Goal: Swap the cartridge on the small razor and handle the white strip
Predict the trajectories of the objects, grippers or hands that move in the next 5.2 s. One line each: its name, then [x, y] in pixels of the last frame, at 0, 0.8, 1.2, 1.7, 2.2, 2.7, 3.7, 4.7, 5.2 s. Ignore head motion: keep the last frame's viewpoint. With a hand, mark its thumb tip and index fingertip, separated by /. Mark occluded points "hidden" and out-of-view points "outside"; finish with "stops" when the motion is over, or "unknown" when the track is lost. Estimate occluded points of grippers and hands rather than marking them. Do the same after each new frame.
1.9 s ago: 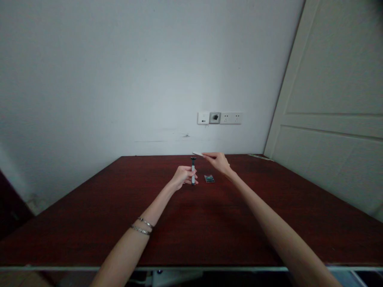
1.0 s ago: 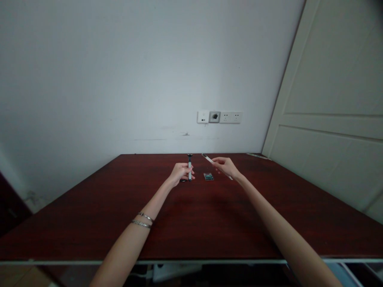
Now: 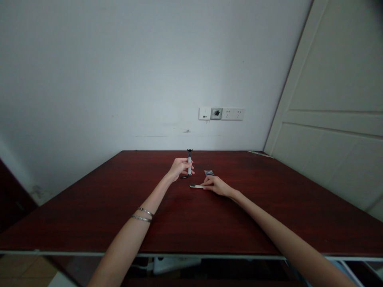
dark razor cartridge with teal strip: [209, 171] [209, 171] [208, 171] [206, 172] [205, 164] [198, 166] [193, 166] [197, 156] [194, 154]
right hand: [203, 188]/[200, 187] [209, 170]/[208, 172] [208, 173]/[207, 173] [208, 172]/[207, 173] [207, 164]/[206, 165] [201, 164]/[199, 165] [200, 169]/[195, 166] [202, 154]/[201, 156] [198, 154]/[197, 155]

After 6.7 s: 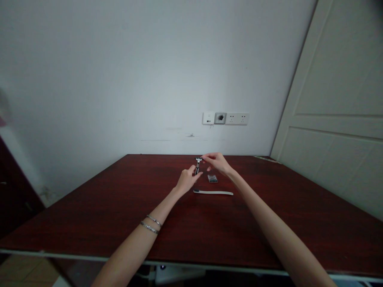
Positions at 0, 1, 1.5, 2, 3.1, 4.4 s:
grey and black razor handle: [197, 167] [197, 166] [197, 167] [196, 167] [193, 165] [204, 178]
dark razor cartridge with teal strip: [199, 159] [198, 157] [197, 159] [196, 160] [189, 150] [202, 171]
left hand: [202, 174]/[198, 174] [201, 172]/[197, 173] [200, 171]/[199, 172] [200, 170]/[200, 172] [196, 161]/[199, 161] [187, 184]/[186, 181]
right hand: [202, 158]/[201, 159] [201, 157]/[199, 159] [200, 158]/[199, 161] [199, 159]/[198, 161] [198, 175]/[199, 176] [203, 185]/[206, 184]

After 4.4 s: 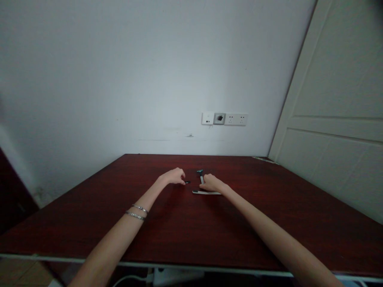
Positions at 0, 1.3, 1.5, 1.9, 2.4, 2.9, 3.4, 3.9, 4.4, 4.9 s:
dark razor cartridge with teal strip: [187, 183] [186, 181] [189, 176] [197, 176] [209, 171] [211, 177] [212, 177] [211, 177] hidden hidden
left hand: [185, 185]/[184, 181] [183, 181]/[183, 183] [185, 176]/[186, 178] [192, 175]/[193, 177] [204, 177]/[203, 168] [210, 183]/[210, 174] [210, 183]/[211, 176] [198, 163]/[200, 163] [185, 163]/[185, 164] [199, 171]/[200, 172]
right hand: [201, 186]/[204, 184] [205, 177]/[208, 182] [203, 177]/[201, 176] [201, 175]/[200, 176] [213, 172]/[212, 173] [216, 177]/[214, 177] [215, 177]/[214, 177] [213, 177]/[212, 178] [199, 180]/[202, 178] [202, 179]/[203, 177]

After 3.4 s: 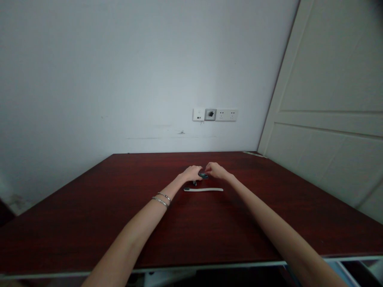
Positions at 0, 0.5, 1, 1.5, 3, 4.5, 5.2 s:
grey and black razor handle: [195, 183] [195, 183] [194, 179] [194, 175] hidden [239, 175] [239, 175]
white strip-like toothbrush: [204, 189] [204, 189] [204, 189] [204, 189] [212, 180] [247, 174] [247, 174]
dark razor cartridge with teal strip: [189, 169] [189, 169] [189, 169] [191, 169] [233, 166] stops
left hand: [202, 180]/[202, 172] [189, 161]/[191, 160] [175, 161]/[176, 162] [190, 168]/[191, 170] [208, 182]/[207, 183] [201, 181]/[199, 167] [200, 179]/[201, 169]
right hand: [207, 173]/[205, 174] [204, 174]/[204, 174] [190, 178]/[193, 175] [193, 176]/[195, 174] [229, 171]/[227, 172] [247, 180]/[250, 182] [248, 182]/[249, 183]

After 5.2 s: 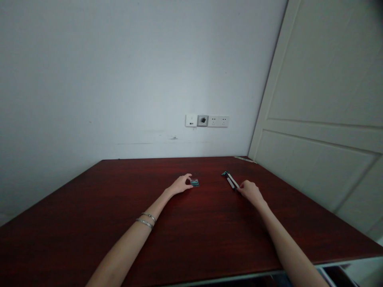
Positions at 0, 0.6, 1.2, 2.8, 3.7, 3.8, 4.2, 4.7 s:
clear cartridge case: [194, 183] [196, 182] [200, 185] [243, 182] stops
left hand: [192, 187]/[193, 176] [195, 187]/[194, 176] [198, 191]/[199, 180] [183, 179]/[188, 179] [180, 183]/[178, 178] stops
right hand: [238, 189]/[240, 190] [228, 185]/[226, 180] [204, 194]/[200, 183] [246, 176]/[242, 171] [194, 182]/[192, 178] [194, 182]/[193, 179] [195, 183]/[193, 179] [208, 175]/[206, 172]

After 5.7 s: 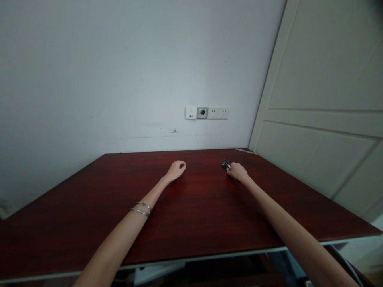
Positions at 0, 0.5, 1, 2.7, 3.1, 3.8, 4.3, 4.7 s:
grey and black razor handle: [228, 169] [198, 161] [188, 160] [170, 178] stops
white strip-like toothbrush: [235, 175] [235, 175] [235, 175] [231, 174] [199, 178] [185, 182] stops
dark razor cartridge with teal strip: [223, 164] [195, 151] [184, 150] [173, 168] stops
left hand: [185, 166]/[187, 166] [194, 158]/[193, 162] [188, 157]/[186, 160] [173, 175]/[171, 174] [175, 176]/[170, 176] [175, 175]/[171, 176] [173, 171]/[171, 171] [170, 170]/[171, 171]
right hand: [228, 173]/[230, 170] [199, 163]/[199, 164] [189, 163]/[191, 163] [227, 172]/[229, 173] [197, 175]/[199, 176] [182, 177]/[185, 178] [232, 160]/[233, 158] [239, 173]/[241, 163]

